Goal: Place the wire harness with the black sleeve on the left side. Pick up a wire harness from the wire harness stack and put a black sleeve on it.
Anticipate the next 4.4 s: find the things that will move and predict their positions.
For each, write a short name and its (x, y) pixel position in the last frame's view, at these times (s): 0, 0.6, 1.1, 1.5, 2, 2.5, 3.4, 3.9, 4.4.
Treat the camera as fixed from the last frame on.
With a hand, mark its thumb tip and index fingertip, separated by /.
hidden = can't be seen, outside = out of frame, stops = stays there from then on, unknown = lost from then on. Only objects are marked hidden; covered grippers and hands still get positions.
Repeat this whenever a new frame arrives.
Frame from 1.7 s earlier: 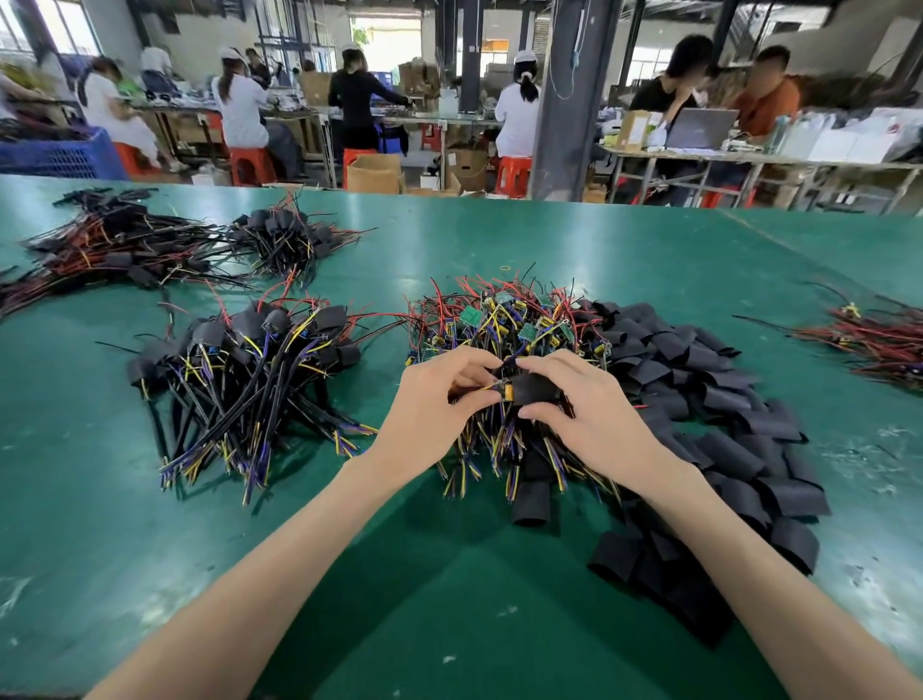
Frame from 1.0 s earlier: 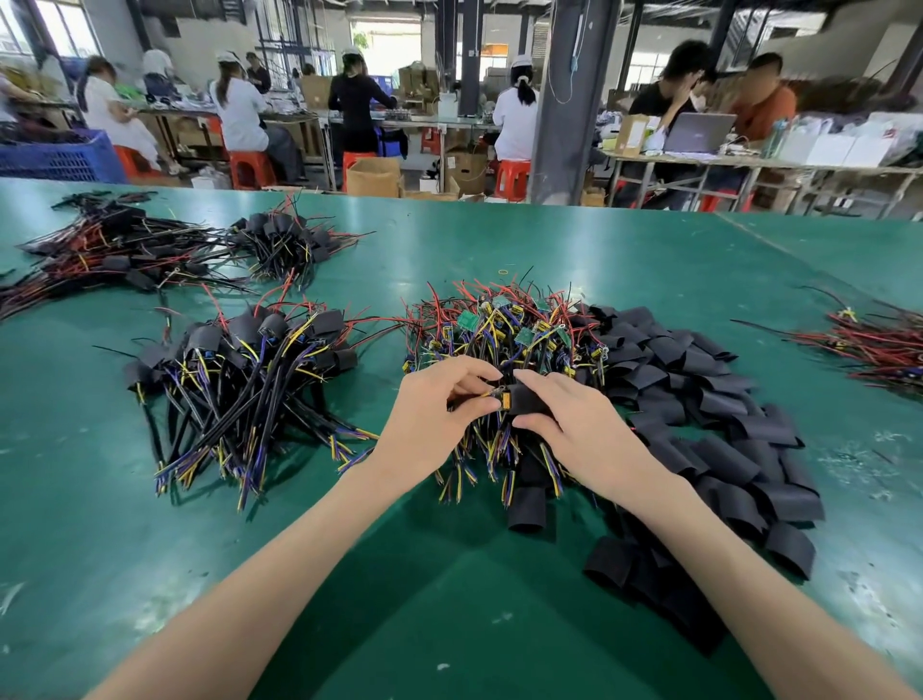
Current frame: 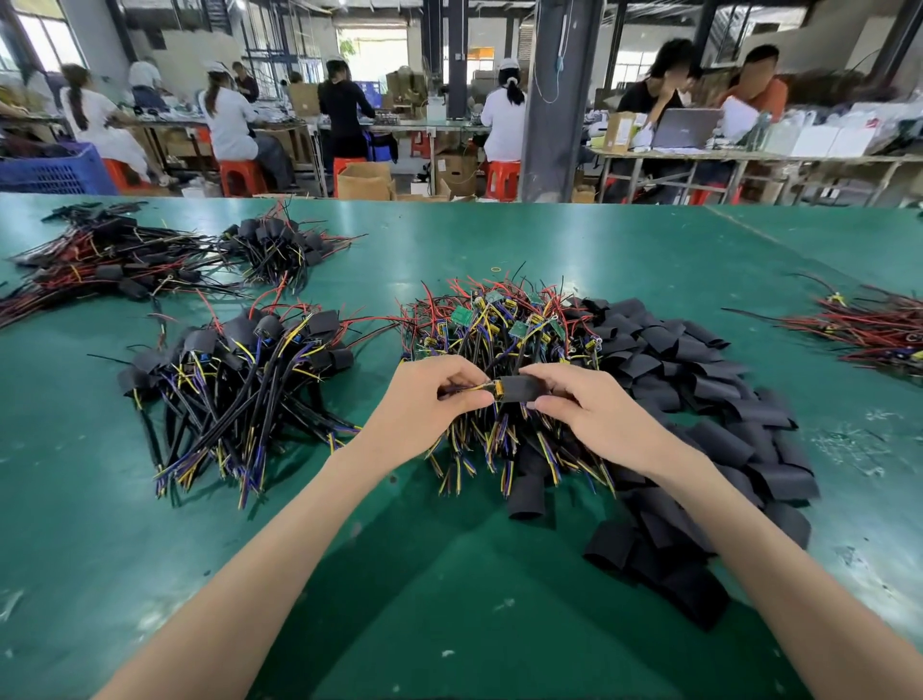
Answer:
wire harness with small circuit board: (498, 388) (498, 387) (495, 387) (493, 385) (490, 379) (273, 293) hidden hidden hidden
black heat-shrink sleeve: (521, 388) (516, 389) (513, 390) (512, 390) (508, 385) (294, 286) hidden hidden hidden
wire harness with small circuit board: hidden hidden hidden hidden hidden hidden (463, 300) (501, 265) (484, 224)
left hand: (486, 398)/(487, 386) (488, 398)/(490, 388) (486, 394)/(485, 388) (484, 394)/(484, 385) (478, 382)/(491, 367) (268, 331)/(263, 292) (454, 297)/(463, 299) (499, 271)/(505, 255) (519, 209)/(515, 227)
right hand: (532, 400)/(515, 373) (530, 398)/(514, 362) (529, 395)/(514, 357) (527, 397)/(512, 357) (520, 395)/(506, 369) (606, 365)/(613, 333) (616, 391)/(626, 367) (610, 389)/(622, 344) (621, 379)/(633, 367)

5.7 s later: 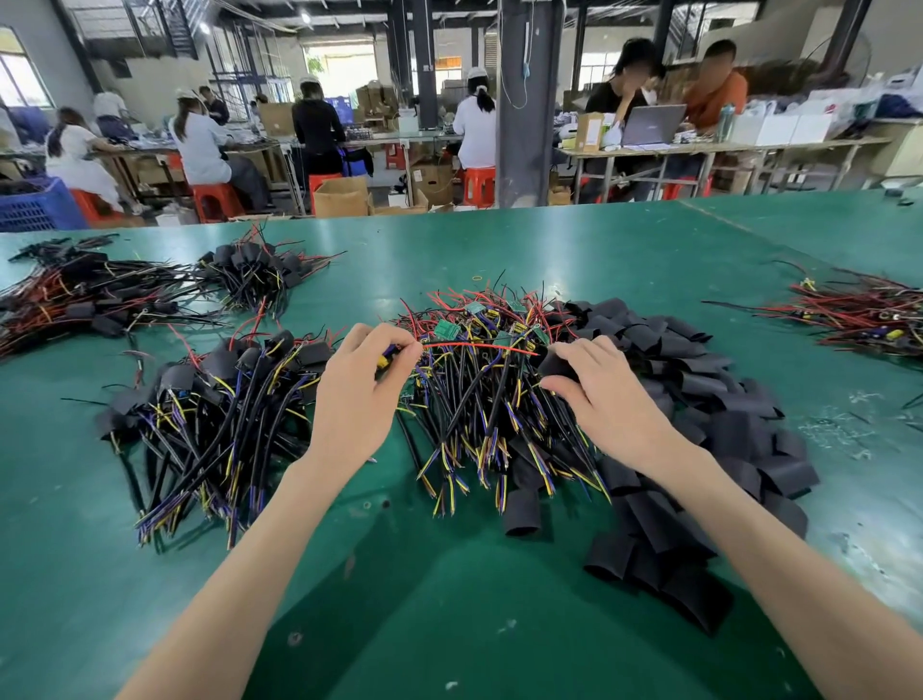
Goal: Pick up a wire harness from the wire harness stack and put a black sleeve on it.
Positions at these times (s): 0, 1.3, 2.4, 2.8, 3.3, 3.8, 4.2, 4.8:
wire harness with small circuit board: (389, 357) (431, 383) (472, 388) (481, 388) (484, 394) (482, 398) (487, 390) (489, 392)
black heat-shrink sleeve: (557, 368) (541, 370) (520, 385) (513, 386) (511, 390) (505, 396) (510, 388) (514, 393)
left hand: (413, 349)/(412, 353) (457, 371)/(456, 367) (472, 404)/(474, 353) (474, 400)/(478, 360) (479, 403)/(488, 362) (480, 411)/(492, 353) (496, 404)/(478, 341) (475, 396)/(474, 408)
right hand: (542, 378)/(550, 353) (534, 394)/(537, 355) (520, 409)/(523, 367) (518, 409)/(519, 365) (516, 410)/(510, 368) (513, 414)/(503, 374) (515, 398)/(507, 369) (515, 403)/(500, 367)

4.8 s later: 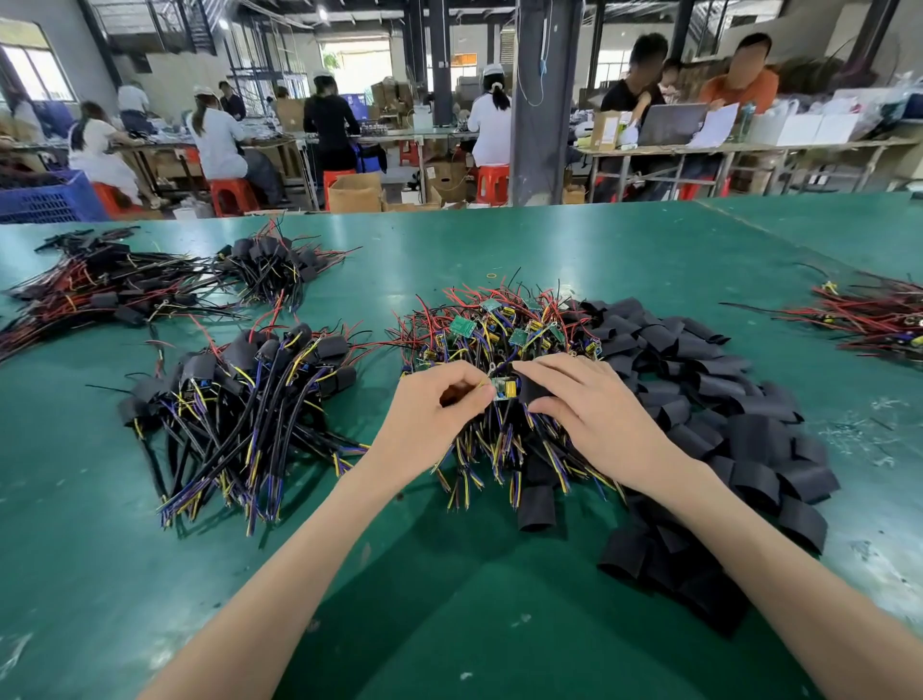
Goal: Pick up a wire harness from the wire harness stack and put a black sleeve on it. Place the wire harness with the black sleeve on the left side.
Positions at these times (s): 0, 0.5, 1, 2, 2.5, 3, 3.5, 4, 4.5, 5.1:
wire harness with small circuit board: (505, 388) (503, 392) (502, 397) (483, 383) hidden hidden hidden hidden hidden hidden
black heat-shrink sleeve: (529, 390) (523, 395) (521, 399) (506, 385) hidden hidden hidden hidden hidden hidden
wire harness with circuit board and ring terminal: hidden hidden hidden hidden hidden hidden (475, 314) (494, 286) (463, 214) (428, 341)
black heat-shrink sleeve: hidden hidden hidden hidden hidden hidden hidden hidden (613, 350) (573, 382)
left hand: (491, 391)/(489, 404) (489, 389)/(486, 408) (500, 399)/(493, 410) (473, 385)/(474, 390) (252, 365)/(231, 347) (325, 340)/(310, 310) (479, 316)/(462, 312) (497, 272)/(488, 264) (476, 182)/(487, 173) (448, 326)/(447, 335)
right hand: (530, 400)/(516, 364) (524, 413)/(515, 371) (520, 413)/(510, 370) (512, 406)/(509, 359) (618, 368)/(615, 342) (639, 411)/(633, 390) (631, 405)/(619, 381) (620, 355)/(619, 355) (619, 357)/(614, 350) (551, 390)/(559, 351)

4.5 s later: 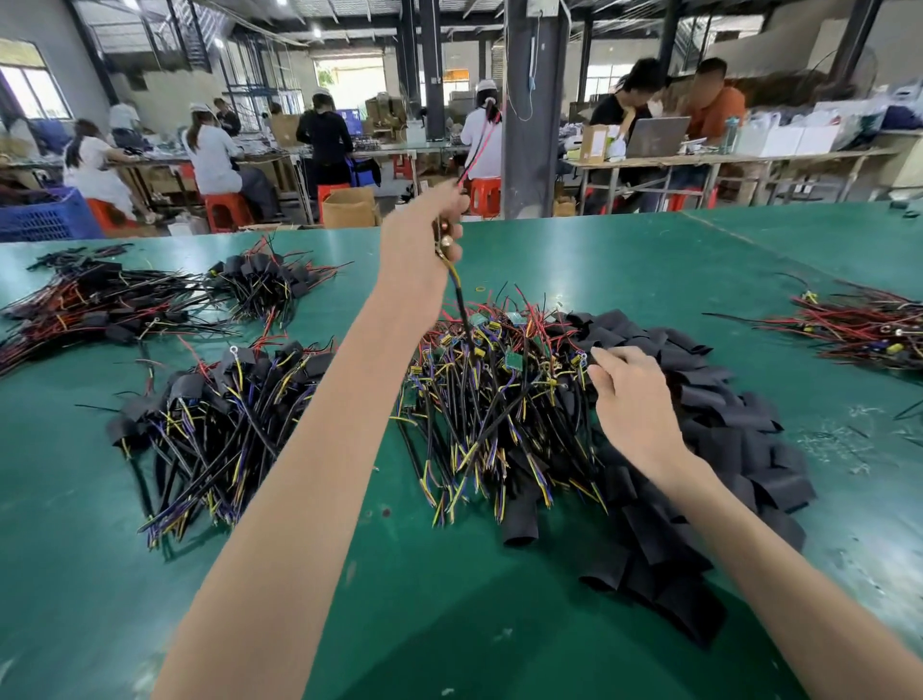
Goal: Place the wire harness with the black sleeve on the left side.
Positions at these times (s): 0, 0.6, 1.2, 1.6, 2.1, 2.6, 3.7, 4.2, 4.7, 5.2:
wire harness with circuit board and ring terminal: (444, 235) (411, 359) (409, 393) (398, 383) (403, 397) (408, 405) (471, 421) (475, 405) (476, 417) (478, 422)
black heat-shrink sleeve: (596, 364) (557, 395) (553, 397) (506, 413) (548, 387) (544, 383) (513, 412) (505, 410) (503, 419) (496, 425)
left hand: (456, 205)/(466, 196) (431, 344)/(430, 352) (433, 383)/(434, 392) (417, 369)/(420, 380) (426, 386)/(426, 399) (433, 395)/(435, 405) (467, 443)/(465, 404) (467, 409)/(464, 398) (470, 416)/(468, 405) (479, 422)/(476, 410)
right hand: (601, 371)/(597, 363) (536, 404)/(543, 365) (542, 407)/(536, 358) (501, 429)/(488, 389) (536, 398)/(534, 371) (533, 397)/(531, 363) (505, 422)/(502, 390) (501, 426)/(494, 380) (503, 434)/(493, 390) (499, 442)/(488, 401)

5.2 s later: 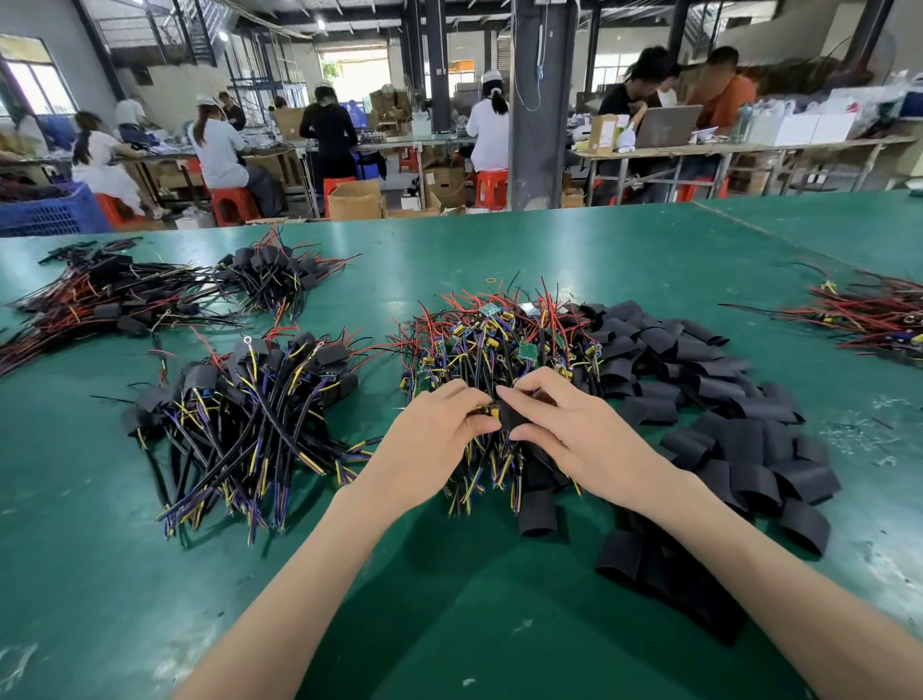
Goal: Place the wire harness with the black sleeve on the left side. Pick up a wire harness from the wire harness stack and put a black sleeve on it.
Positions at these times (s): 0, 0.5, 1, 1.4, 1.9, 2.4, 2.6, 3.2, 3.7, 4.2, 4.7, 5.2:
wire harness with circuit board and ring terminal: (493, 411) (496, 405) (501, 407) (501, 401) (498, 396) (497, 405) (491, 401) (509, 406) (517, 407) (512, 406) (413, 328) (241, 361)
black heat-shrink sleeve: (512, 414) (517, 405) (519, 408) (522, 403) (521, 397) (517, 408) (510, 404) (525, 402) (532, 403) (525, 405) (434, 318) (263, 353)
left hand: (495, 412)/(491, 400) (481, 406)/(482, 414) (487, 404)/(490, 412) (485, 399)/(484, 415) (481, 394)/(482, 411) (497, 408)/(488, 420) (485, 398)/(476, 406) (500, 395)/(503, 390) (492, 394)/(503, 392) (497, 395)/(494, 399) (401, 326)/(396, 336) (238, 363)/(194, 344)
right hand: (515, 431)/(503, 390) (521, 421)/(511, 380) (517, 424)/(505, 382) (511, 422)/(510, 379) (514, 414)/(515, 374) (510, 420)/(508, 391) (511, 416)/(508, 387) (522, 411)/(515, 395) (542, 394)/(509, 384) (530, 397)/(503, 381) (542, 391)/(528, 333) (591, 377)/(579, 346)

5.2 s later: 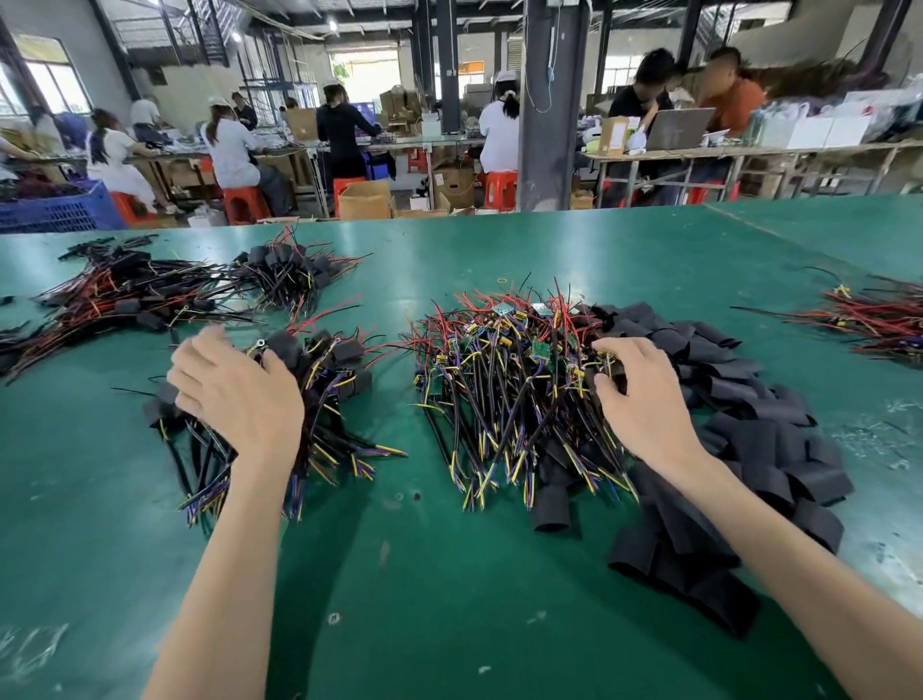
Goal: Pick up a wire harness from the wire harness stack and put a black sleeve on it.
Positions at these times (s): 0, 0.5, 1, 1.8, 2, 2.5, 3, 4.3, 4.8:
wire harness with green circuit board: (541, 351) (541, 351) (543, 343) (495, 290) (474, 347) (450, 362) (460, 374) (512, 398) (518, 403)
black heat-shrink sleeve: hidden hidden hidden hidden (626, 382) (610, 365) (602, 370) (553, 394) (549, 401)
left hand: (259, 357)/(218, 338) (409, 340)/(417, 324) (547, 340)/(527, 363) (516, 283)/(513, 305) (491, 341)/(487, 340) (459, 357)/(455, 356) (476, 365)/(475, 364) (513, 420)/(515, 381) (515, 416)/(524, 374)
right hand: (604, 376)/(593, 345) (646, 380)/(632, 359) (650, 385)/(645, 363) (624, 398)/(619, 368) (634, 398)/(616, 362) (601, 377)/(604, 346) (593, 381)/(586, 351) (545, 410)/(537, 371) (542, 413)/(534, 379)

